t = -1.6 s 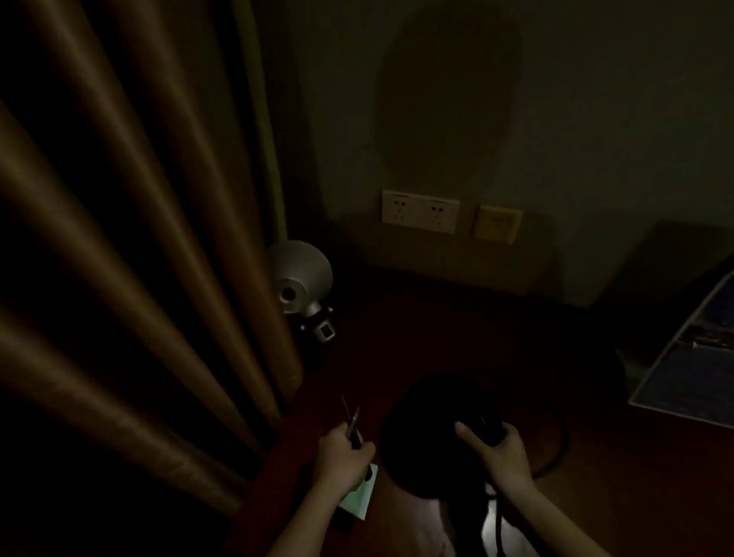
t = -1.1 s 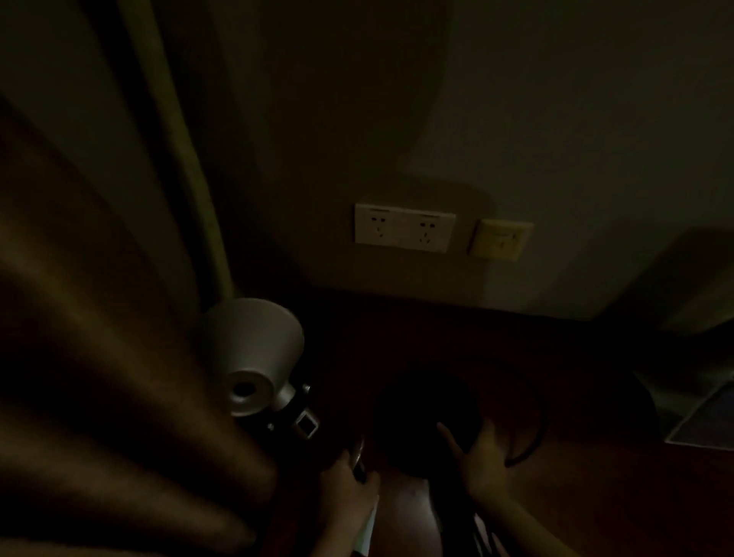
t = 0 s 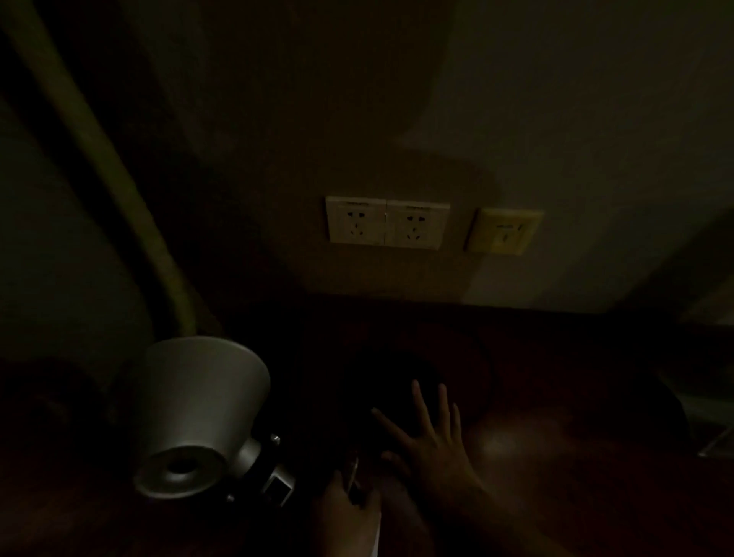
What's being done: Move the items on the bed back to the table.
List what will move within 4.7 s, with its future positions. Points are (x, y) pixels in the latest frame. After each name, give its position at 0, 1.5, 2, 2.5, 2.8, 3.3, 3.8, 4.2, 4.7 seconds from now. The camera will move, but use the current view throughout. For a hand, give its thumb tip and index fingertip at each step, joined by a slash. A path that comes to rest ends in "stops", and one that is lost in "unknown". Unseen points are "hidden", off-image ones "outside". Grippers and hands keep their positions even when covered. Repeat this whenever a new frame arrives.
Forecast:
black round kettle base with cord: (392, 394) (329, 346) stops
clear plastic comb: (352, 473) outside outside outside outside outside outside outside outside
single green tea packet: (375, 537) outside outside outside outside outside outside stops
left hand: (374, 490)/(348, 458) outside outside outside outside outside outside outside outside
right hand: (380, 436)/(382, 404) outside outside outside outside outside outside outside outside

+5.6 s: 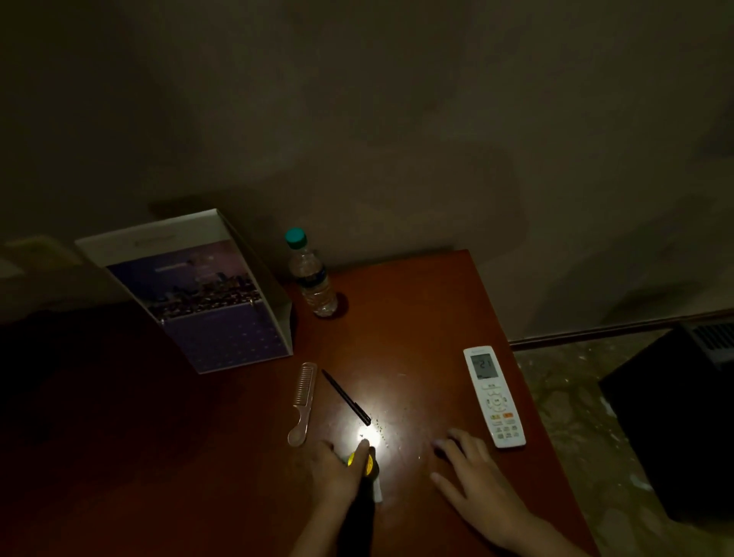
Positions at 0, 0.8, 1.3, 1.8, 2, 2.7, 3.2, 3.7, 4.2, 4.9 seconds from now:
small jar with gold lid: (360, 464) (447, 376) (452, 375) (452, 375) (452, 375) hidden hidden hidden hidden hidden
single green tea packet: (369, 485) (452, 393) (448, 393) (448, 393) (448, 393) hidden hidden hidden hidden hidden
left hand: (365, 445)/(332, 449) (443, 372)/(431, 371) (407, 395)/(402, 394) (401, 446)/(393, 434) (388, 484)/(379, 469) outside unknown
right hand: (426, 468)/(424, 434) (478, 427)/(470, 402) (483, 410)/(480, 388) (470, 417)/(462, 388) (464, 459)/(450, 422) outside unknown

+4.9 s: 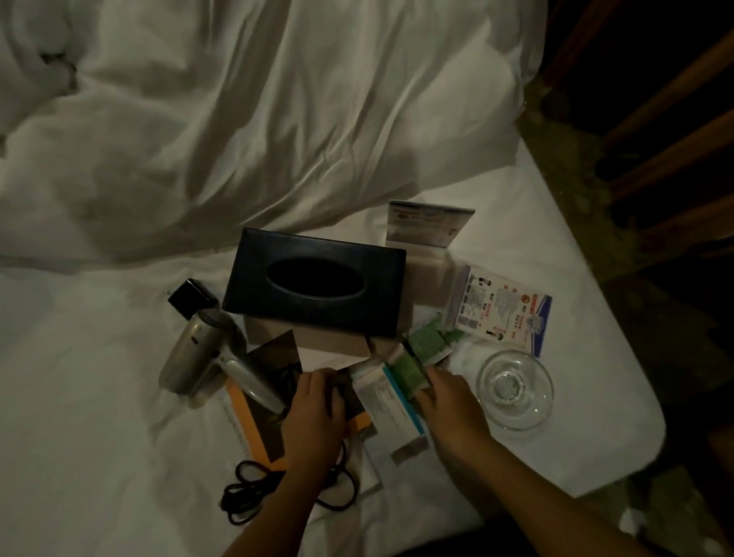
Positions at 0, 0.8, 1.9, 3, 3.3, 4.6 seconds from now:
bunch of green and yellow tea packets: (420, 358) (425, 341) (502, 392) (533, 404) (553, 406) hidden
white box with blue stripe: (388, 405) (388, 405) (380, 383) (438, 383) (439, 393) hidden
black razor: hidden (419, 387) (419, 387) (432, 348) hidden hidden
left hand: (338, 387)/(338, 374) (329, 387)/(329, 375) (404, 382)/(359, 378) (462, 376)/(416, 360) (473, 381)/(434, 360) unknown
right hand: (417, 387)/(417, 381) (415, 329)/(452, 341) (499, 387)/(516, 367) (536, 399)/(554, 378) (559, 408)/(576, 385) unknown

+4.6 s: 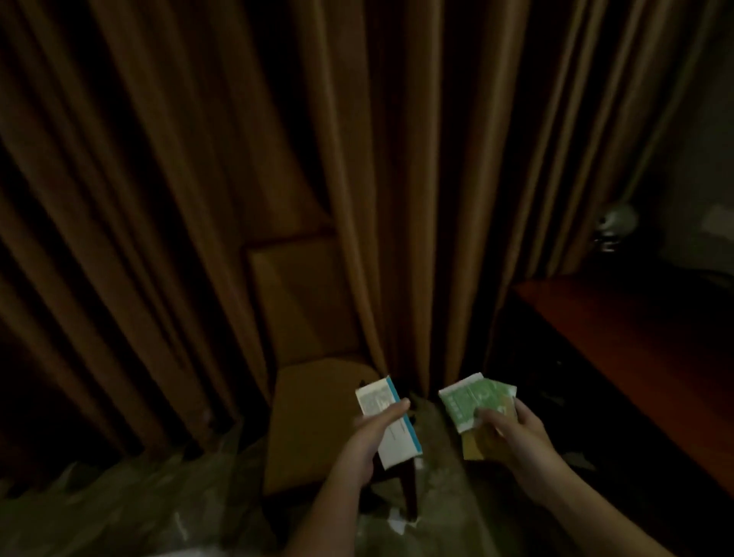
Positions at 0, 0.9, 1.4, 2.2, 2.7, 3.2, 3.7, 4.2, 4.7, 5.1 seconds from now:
bunch of green and yellow tea packets: (478, 410) outside outside outside outside outside outside outside outside outside
white box with blue stripe: (389, 421) outside outside outside outside outside outside outside outside outside
left hand: (412, 402)/(394, 409) outside outside outside outside outside outside outside outside outside
right hand: (478, 412)/(483, 398) outside outside outside outside outside outside outside outside outside

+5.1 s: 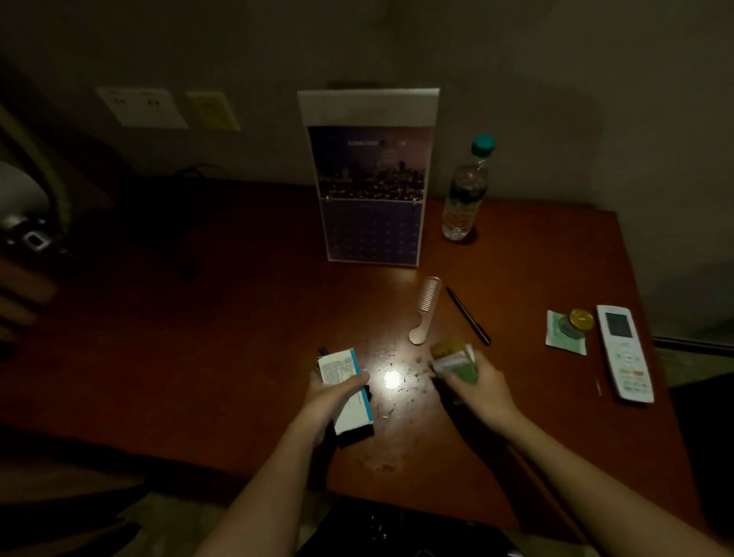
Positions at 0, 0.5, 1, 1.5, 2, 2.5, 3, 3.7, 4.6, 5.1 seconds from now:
bunch of green and yellow tea packets: (454, 362) (530, 322) (530, 328) stops
white box with blue stripe: (345, 390) (384, 372) (384, 371) (357, 383) (323, 386) (334, 377) (326, 371) (390, 290) (400, 281) (400, 281)
black razor: (323, 354) (365, 335) (406, 371) (395, 366) (389, 351) (392, 339) (394, 358) (394, 358) (387, 343) (378, 317)
small white foil sachet: hidden hidden hidden (390, 388) (381, 376) (382, 355) (325, 368) (387, 285) (400, 276) (400, 276)
left hand: (367, 376)/(336, 368) (409, 359)/(379, 354) (407, 360)/(388, 360) (380, 367)/(355, 367) (321, 369)/(297, 374) (318, 398)/(321, 393) (266, 415)/(270, 403) (327, 346)/(301, 306) (331, 348)/(307, 295) (332, 346)/(308, 292)
right hand: (444, 371)/(452, 363) (525, 327)/(534, 324) (529, 336)/(556, 333) (512, 364)/(529, 357) (368, 385)/(387, 366) (374, 368)/(397, 344) (322, 398)/(339, 350) (389, 303)/(399, 266) (387, 363)/(394, 347) (390, 333)/(384, 314)

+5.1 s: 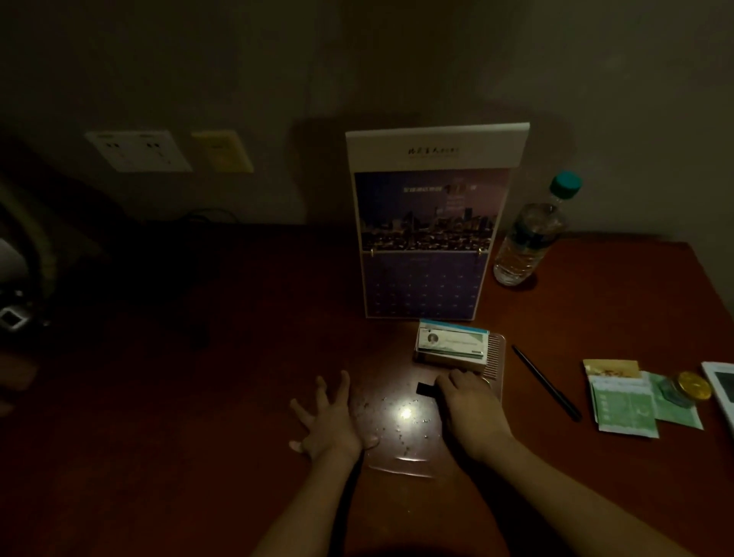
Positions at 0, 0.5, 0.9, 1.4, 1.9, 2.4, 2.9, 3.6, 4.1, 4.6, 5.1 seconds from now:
black pen: (547, 382) (547, 382) (539, 381) (520, 384) (558, 422) (624, 489) hidden hidden hidden hidden hidden
clear plastic comb: (495, 365) (495, 365) (495, 365) (495, 365) (510, 374) (590, 462) hidden hidden hidden hidden hidden
black razor: (430, 390) (462, 395) (462, 395) (462, 395) (462, 395) (462, 395) hidden hidden hidden hidden hidden
left hand: (379, 434)/(341, 364) (376, 431)/(339, 363) (376, 433)/(340, 364) (378, 433)/(342, 366) (395, 445)/(352, 399) outside unknown
right hand: (448, 411)/(436, 385) (488, 390)/(490, 368) (539, 391)/(549, 391) (513, 380)/(530, 368) (498, 384)/(505, 361) outside/(423, 524) outside unknown

